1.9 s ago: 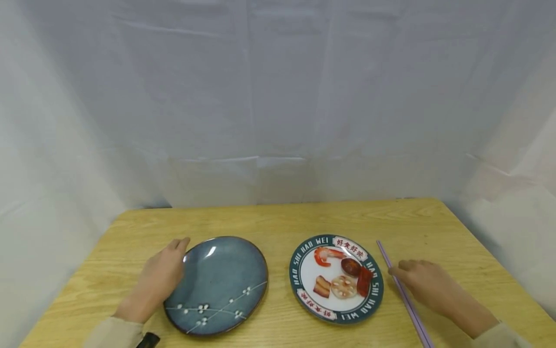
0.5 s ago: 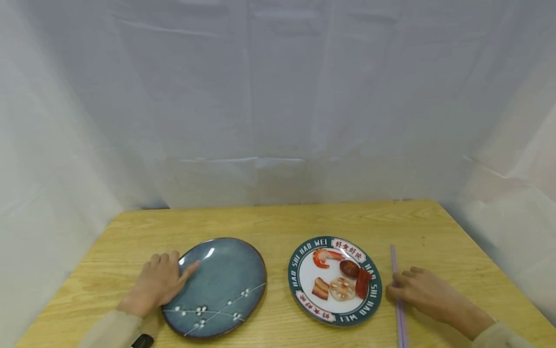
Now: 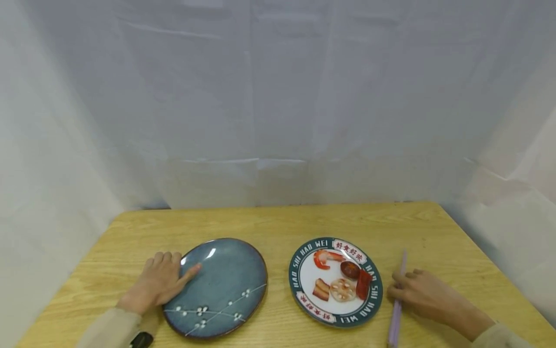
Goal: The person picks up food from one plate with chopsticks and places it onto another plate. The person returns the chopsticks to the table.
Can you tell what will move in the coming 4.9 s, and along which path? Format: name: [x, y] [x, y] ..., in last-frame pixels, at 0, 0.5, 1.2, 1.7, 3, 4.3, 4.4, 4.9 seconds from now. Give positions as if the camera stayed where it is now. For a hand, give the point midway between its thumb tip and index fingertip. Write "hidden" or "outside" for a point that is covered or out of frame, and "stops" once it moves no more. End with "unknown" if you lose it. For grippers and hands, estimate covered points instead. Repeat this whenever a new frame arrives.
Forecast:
pair of purple chopsticks: [398, 302] [410, 295] [419, 285] [419, 279] [418, 267] [400, 261] [395, 259] [385, 254]
right hand: [384, 293] [388, 281] [386, 270] [384, 262] [381, 254] [363, 252] [361, 251] [356, 245]

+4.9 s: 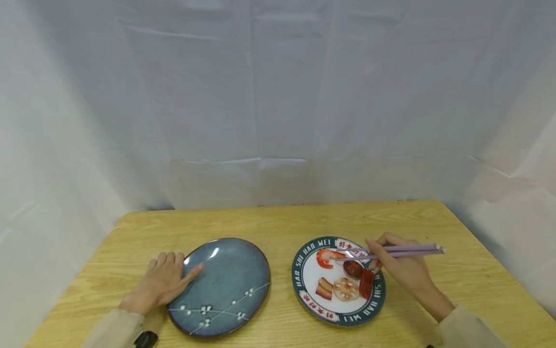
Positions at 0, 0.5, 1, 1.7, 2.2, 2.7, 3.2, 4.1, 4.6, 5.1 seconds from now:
pair of purple chopsticks: [388, 252] [385, 255] [385, 255] [386, 257] [387, 257] [389, 257] [388, 257] [380, 256] [372, 256] [362, 255]
orange-red shrimp: [328, 256] [328, 256] [329, 254] [328, 254] [328, 252] [326, 251] [324, 250] [316, 249] [308, 249] [298, 250]
right hand: [359, 244] [357, 245] [359, 245] [360, 246] [359, 246] [362, 246] [359, 245] [352, 245] [346, 245] [336, 244]

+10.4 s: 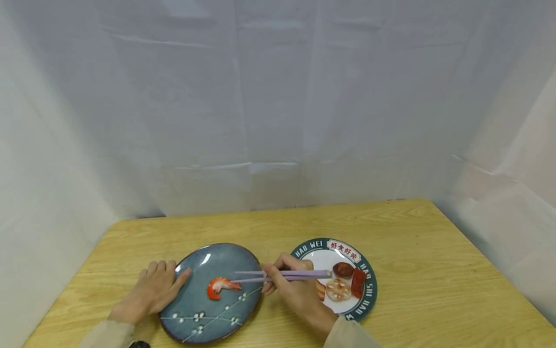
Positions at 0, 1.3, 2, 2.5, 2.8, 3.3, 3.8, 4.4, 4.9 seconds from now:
pair of purple chopsticks: [281, 276] [321, 270] [354, 267] [369, 268] [378, 269] [390, 269] [404, 273] [408, 280] [402, 284]
right hand: [260, 268] [297, 260] [326, 258] [341, 258] [349, 258] [358, 257] [369, 260] [374, 268] [366, 274]

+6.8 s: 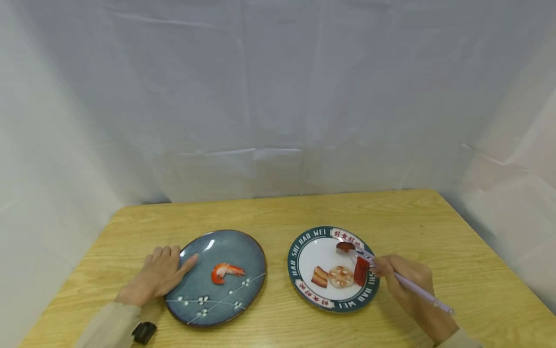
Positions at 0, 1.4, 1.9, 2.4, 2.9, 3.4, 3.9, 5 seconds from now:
pair of purple chopsticks: [400, 278] [402, 274] [393, 271] [382, 268] [369, 265] [356, 263] [344, 263] [297, 264]
brown mushroom: [346, 247] [348, 247] [339, 248] [328, 248] [316, 248] [306, 249] [295, 249] [255, 253]
right hand: [366, 262] [364, 254] [357, 251] [346, 250] [333, 249] [322, 250] [310, 250] [271, 255]

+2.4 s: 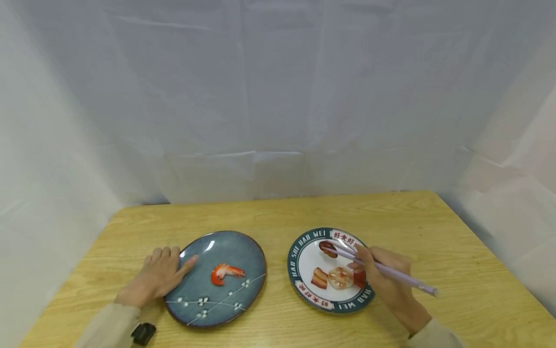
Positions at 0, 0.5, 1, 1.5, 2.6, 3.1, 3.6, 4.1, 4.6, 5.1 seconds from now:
pair of purple chopsticks: [381, 269] [369, 266] [356, 265] [344, 264] [297, 265] [288, 268] [276, 271] [269, 271] [270, 271] [274, 271]
brown mushroom: [328, 249] [317, 249] [306, 250] [295, 250] [256, 254] [248, 258] [241, 254] [237, 256] [234, 260] [235, 261]
right hand: [346, 252] [333, 250] [322, 251] [310, 251] [271, 256] [262, 260] [248, 262] [241, 266] [242, 266] [247, 264]

